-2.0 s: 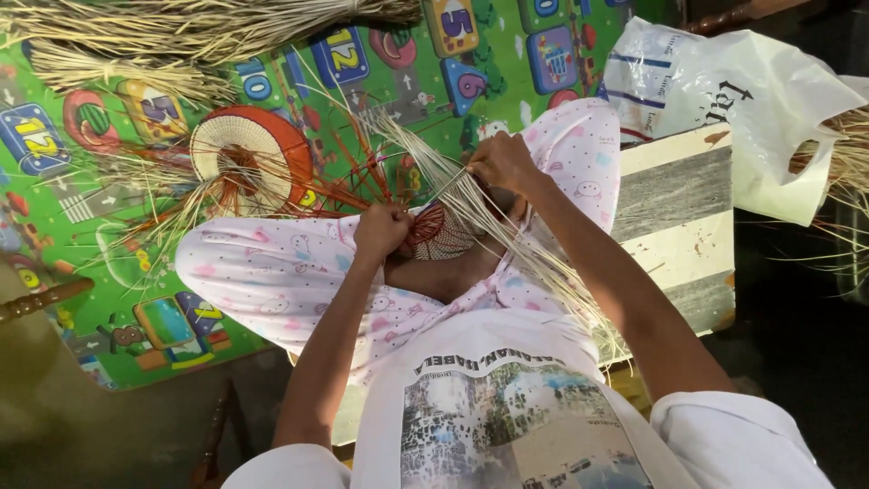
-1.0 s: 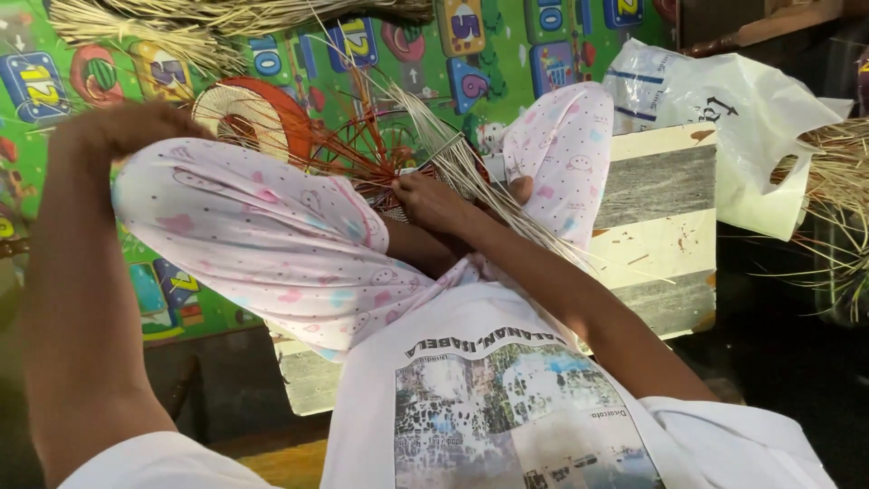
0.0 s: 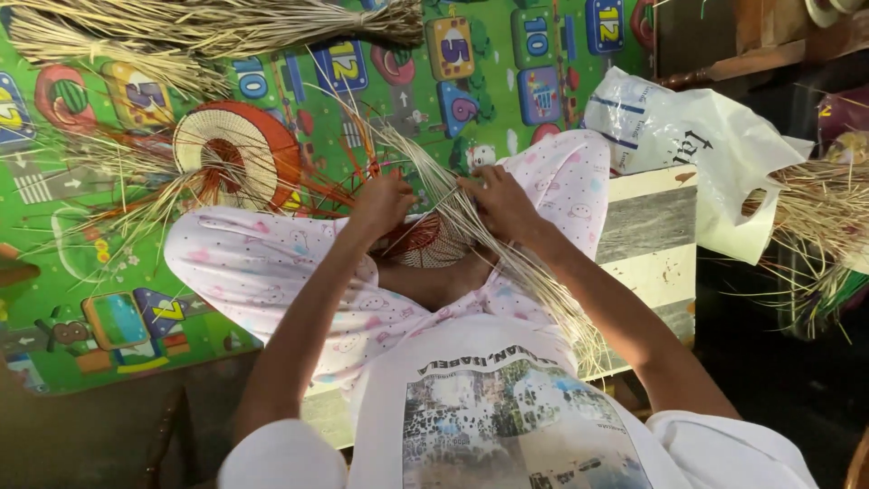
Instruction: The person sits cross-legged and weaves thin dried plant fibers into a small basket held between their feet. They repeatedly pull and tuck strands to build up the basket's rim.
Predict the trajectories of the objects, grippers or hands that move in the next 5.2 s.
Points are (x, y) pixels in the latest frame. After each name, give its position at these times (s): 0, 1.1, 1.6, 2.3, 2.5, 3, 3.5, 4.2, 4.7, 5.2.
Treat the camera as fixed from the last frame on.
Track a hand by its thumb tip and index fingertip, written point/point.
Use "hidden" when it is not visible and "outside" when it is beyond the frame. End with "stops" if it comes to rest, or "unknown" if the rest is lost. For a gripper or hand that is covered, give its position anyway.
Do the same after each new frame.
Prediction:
bunch of pale weaving fibers: (455, 204) (424, 155) (417, 164) (418, 146) (419, 152) (426, 151) (423, 152) (418, 151) (427, 153) (428, 135)
left hand: (415, 198)/(412, 205) (437, 207)/(433, 211) (430, 205)/(415, 189) (445, 206)/(439, 195) (440, 201)/(438, 193) (444, 200)/(435, 190) (458, 206)/(444, 184) (445, 193)/(441, 186) (440, 191)/(433, 184) (449, 186)/(446, 179)
right hand: (468, 207)/(455, 186) (441, 209)/(447, 193) (441, 218)/(446, 205) (439, 188)/(446, 175) (442, 199)/(449, 189) (443, 193)/(447, 178) (437, 184)/(450, 177) (456, 185)/(454, 177) (456, 190)/(462, 185) (445, 184)/(454, 172)

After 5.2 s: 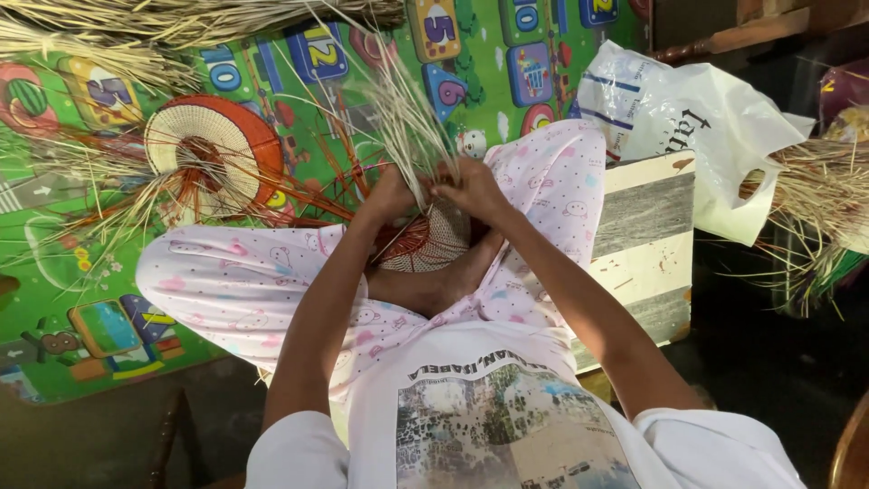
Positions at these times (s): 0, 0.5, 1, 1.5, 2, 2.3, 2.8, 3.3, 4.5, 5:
right hand: (430, 189)/(439, 176) (433, 176)/(436, 169) (435, 179)/(437, 171) (445, 196)/(446, 188) (436, 183)/(436, 170) (435, 174)/(435, 166) (435, 167)/(443, 164) (456, 183)/(453, 181) (448, 177)/(451, 176) (447, 181)/(457, 180)

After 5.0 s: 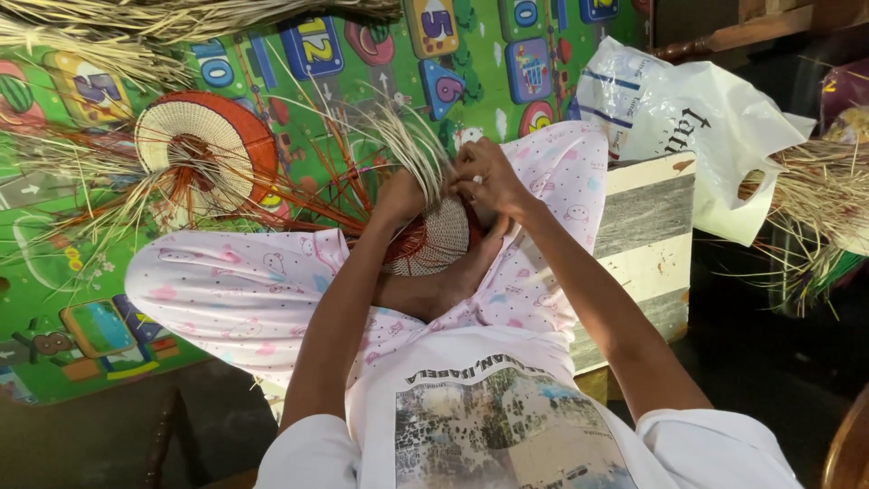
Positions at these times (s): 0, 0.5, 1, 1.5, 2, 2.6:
bunch of pale weaving fibers: (414, 152) (408, 147) (400, 134) (371, 151) (399, 163) (373, 147)
left hand: (438, 186)/(426, 179) (440, 185)/(424, 175) (405, 165)/(399, 175) (315, 90)/(310, 93) (278, 63)/(280, 67) (272, 35)/(265, 40)
right hand: (445, 184)/(455, 183) (445, 188)/(443, 182) (428, 179)/(430, 139) (456, 207)/(452, 196) (533, 297)/(532, 299) (386, 221)/(348, 212)

